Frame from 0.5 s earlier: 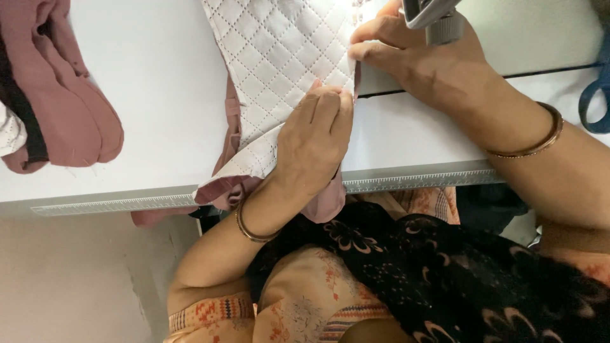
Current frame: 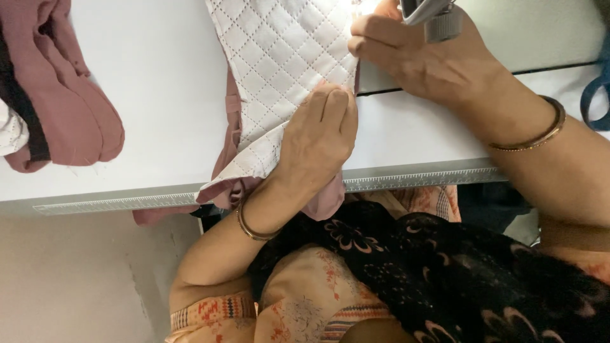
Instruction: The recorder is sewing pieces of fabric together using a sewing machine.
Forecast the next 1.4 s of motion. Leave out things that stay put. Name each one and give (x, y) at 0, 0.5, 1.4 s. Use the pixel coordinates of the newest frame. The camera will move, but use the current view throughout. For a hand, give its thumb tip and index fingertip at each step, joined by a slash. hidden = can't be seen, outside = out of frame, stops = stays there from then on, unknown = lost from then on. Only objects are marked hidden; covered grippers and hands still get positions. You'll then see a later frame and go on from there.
white quilted fabric with pink lining: (286, 86) (295, 87) (303, 80)
left hand: (340, 112)/(346, 88) (358, 115)/(360, 91) (363, 95)/(365, 81)
right hand: (383, 44)/(362, 41) (385, 59)/(367, 52) (391, 53)/(375, 44)

